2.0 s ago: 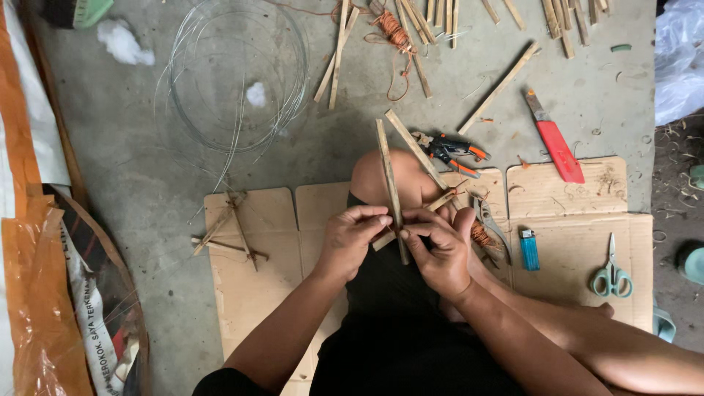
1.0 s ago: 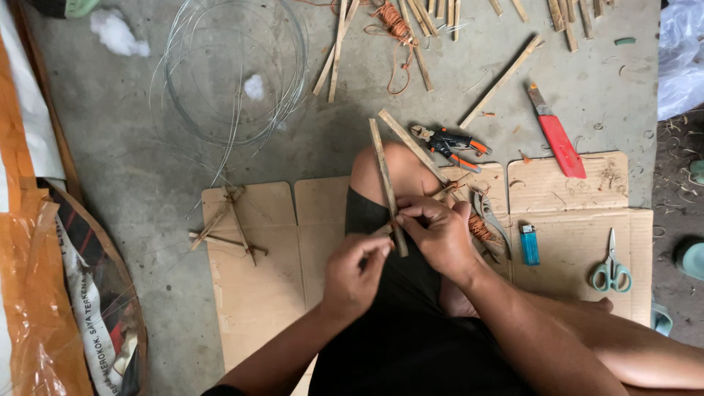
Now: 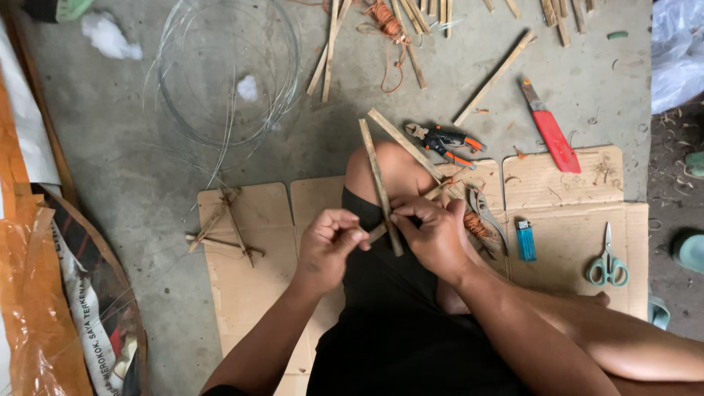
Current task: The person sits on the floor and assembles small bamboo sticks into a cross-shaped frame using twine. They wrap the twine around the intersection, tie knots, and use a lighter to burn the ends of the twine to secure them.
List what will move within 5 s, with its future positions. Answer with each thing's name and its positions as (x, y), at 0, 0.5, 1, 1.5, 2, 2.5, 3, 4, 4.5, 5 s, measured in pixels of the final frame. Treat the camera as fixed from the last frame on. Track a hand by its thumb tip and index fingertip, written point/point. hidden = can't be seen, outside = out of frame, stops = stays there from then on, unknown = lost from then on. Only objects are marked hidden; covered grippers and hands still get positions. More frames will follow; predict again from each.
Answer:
tied bamboo stick frame: (400, 180) (406, 179) (409, 178) (410, 176) (410, 174) (406, 168) (407, 160) (408, 164) (411, 164) (404, 171)
short piece of orange twine: (383, 221) (393, 222) (396, 219) (399, 215) (402, 212) (405, 209) (403, 207) (402, 213) stops
left hand: (359, 231)/(357, 223) (389, 226)/(388, 206) (384, 215)/(389, 189) (433, 213)/(435, 183) (425, 185)/(424, 163) (400, 220)/(399, 212) (398, 209)/(398, 204) (401, 216)/(396, 213) (403, 213)/(397, 209) (398, 217)/(391, 217)
right hand: (394, 219)/(394, 215) (399, 222)/(397, 218) (414, 240)/(412, 238) (410, 238)/(407, 234) (413, 230)/(411, 223) (408, 213)/(405, 208) (410, 207)/(409, 202) (408, 214)/(405, 215) (407, 211)/(405, 211) (422, 213)/(421, 214)

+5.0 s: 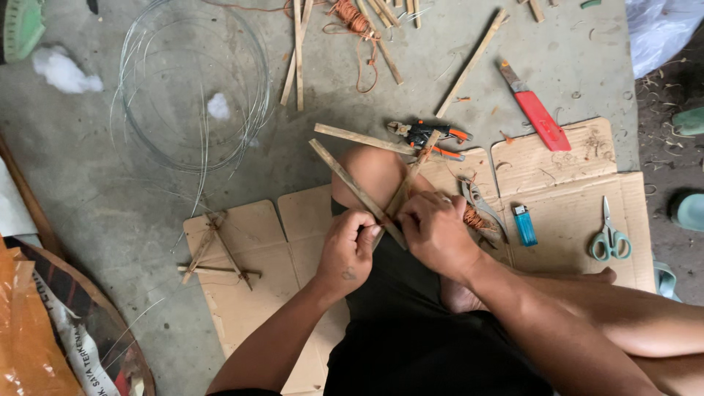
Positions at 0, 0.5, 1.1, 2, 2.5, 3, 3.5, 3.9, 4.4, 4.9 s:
tied bamboo stick frame: (380, 176) (380, 170) (378, 176) (382, 178) (370, 183) (371, 179) (369, 177) (353, 169) (360, 175) (361, 174)
short piece of orange twine: (385, 222) (386, 217) (388, 225) (390, 227) (387, 231) (388, 223) (385, 218) (388, 204) stops
left hand: (381, 223)/(373, 225) (373, 214)/(375, 218) (377, 223)/(378, 228) (376, 223)/(375, 225) (381, 224)/(379, 227) (385, 227)/(384, 233) (377, 217)/(376, 209) (386, 208)/(394, 188) (384, 210)/(383, 180) (385, 210)/(385, 178)
right hand: (404, 215)/(404, 217) (414, 206)/(408, 211) (405, 196)/(403, 203) (425, 190)/(425, 208) (408, 195)/(407, 205) (397, 235)/(399, 220) (392, 239)/(389, 233) (409, 229)/(393, 228) (394, 201)/(395, 199) (394, 206)/(389, 200)

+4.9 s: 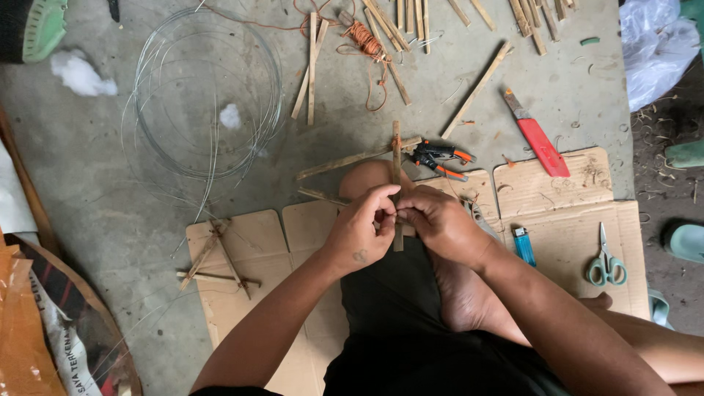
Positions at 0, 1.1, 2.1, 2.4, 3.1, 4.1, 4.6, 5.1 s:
left hand: (394, 218)/(395, 187) (394, 219)/(383, 219) (390, 219)/(386, 221) (388, 215)/(383, 217) (391, 203)/(387, 207) (395, 214)/(408, 192) (393, 223)/(398, 191) (391, 224)/(394, 195)
right hand: (403, 214)/(398, 208) (407, 209)/(408, 209) (401, 190)/(401, 203) (402, 191)/(402, 202) (398, 207)/(393, 201) (403, 239)/(394, 233) (406, 214)/(409, 197) (404, 226)/(397, 210)

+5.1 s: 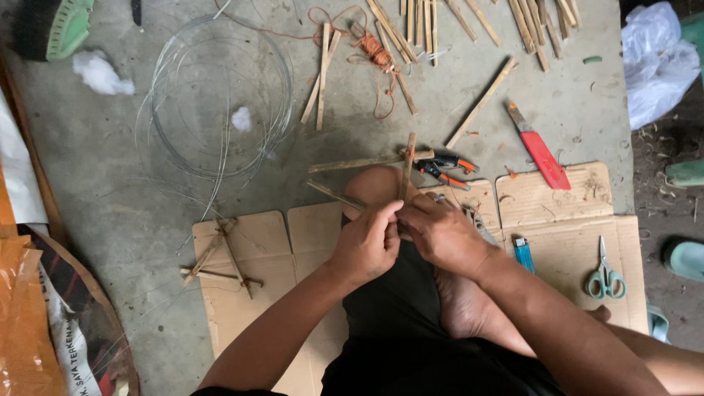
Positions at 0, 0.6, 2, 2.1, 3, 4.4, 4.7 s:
tied bamboo stick frame: (378, 188) (381, 189) (380, 185) (380, 178) (386, 193) (545, 118) (598, 195)
short piece of orange twine: (398, 219) (398, 222) (401, 219) (394, 222) (395, 233) (500, 206) (506, 237)
light teal scissors: (604, 273) (604, 273) (604, 273) (604, 273) (604, 273) (556, 280) (524, 294)
left hand: (393, 230)/(397, 202) (403, 229)/(391, 217) (397, 229)/(394, 230) (386, 221)/(385, 221) (371, 221)/(383, 229) (486, 211)/(500, 180) (487, 232)/(512, 219)
right hand: (406, 233)/(399, 217) (403, 217)/(400, 220) (410, 204)/(409, 211) (409, 200)/(410, 207) (404, 210)/(404, 222) (558, 292)/(530, 251) (531, 309)/(474, 254)

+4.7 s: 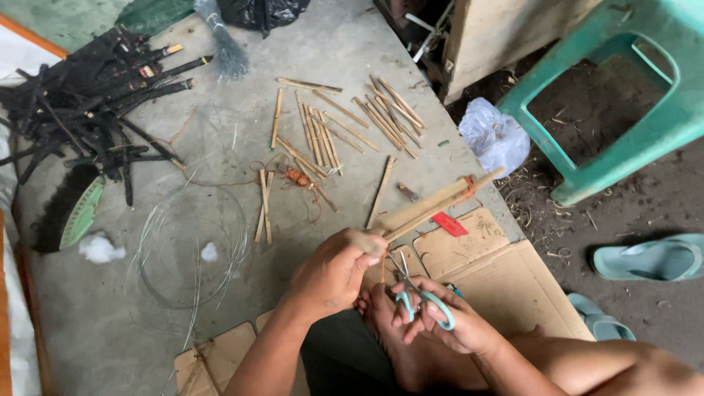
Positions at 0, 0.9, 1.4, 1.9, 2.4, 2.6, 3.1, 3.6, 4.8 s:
tied bamboo stick frame: (418, 211) (363, 191) (362, 186) (362, 186) (364, 184) (363, 185) (370, 181) (370, 183) (329, 236)
short piece of orange twine: (383, 255) (393, 248) (393, 246) (391, 248) (392, 248) (391, 250) (399, 246) (400, 250) (395, 228)
light teal scissors: (414, 293) (411, 282) (411, 279) (410, 279) (413, 283) (412, 284) (416, 281) (420, 286) (413, 287)
left hand: (370, 255)/(379, 242) (386, 251)/(384, 236) (385, 251)/(381, 238) (384, 252)/(380, 237) (384, 253)/(380, 236) (383, 253)/(380, 236) (391, 250)/(387, 235) (392, 253)/(388, 239) (396, 240)/(388, 227)
right hand: (432, 307)/(396, 288) (407, 301)/(398, 268) (410, 298)/(398, 269) (409, 299)/(397, 272) (412, 304)/(398, 273) (412, 304)/(398, 274) (416, 303)/(404, 272) (422, 306)/(407, 273) (401, 302)/(421, 261)

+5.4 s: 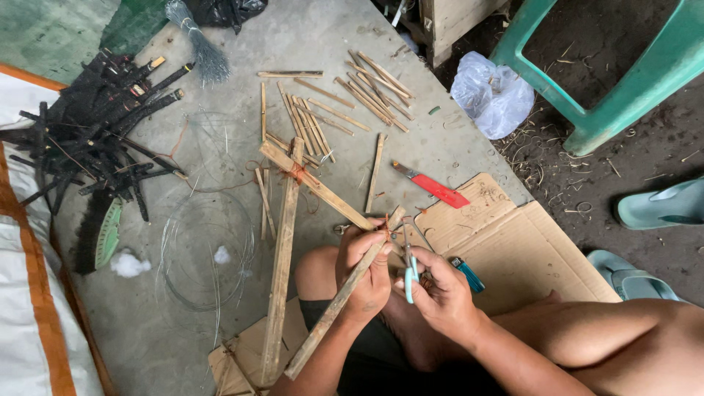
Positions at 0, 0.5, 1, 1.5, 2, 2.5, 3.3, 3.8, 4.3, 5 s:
tied bamboo stick frame: (319, 242) (315, 200) (342, 184) (381, 160) (421, 149) (455, 146) stops
short piece of orange twine: (387, 230) (364, 231) (373, 236) (398, 219) (413, 221) (432, 212) (438, 215) (439, 215) stops
light teal scissors: (409, 264) (498, 216) (513, 241) stops
blue lighter: (469, 275) (469, 275) (460, 264) (452, 253) (444, 242) (461, 236) (460, 238) (463, 239) stops
left hand: (388, 243)/(379, 233) (366, 238)/(356, 227) (367, 239)/(373, 213) (391, 216)/(398, 196) (407, 212)/(414, 201) (426, 201)/(434, 189) (434, 204)/(442, 191) stops
right hand: (402, 284)/(409, 252) (498, 224)/(514, 207) (463, 279)/(478, 268) (449, 293)/(448, 271) (468, 230)/(449, 229) (476, 216)/(455, 235) (480, 216)/(465, 237) (480, 215)/(462, 236) stops

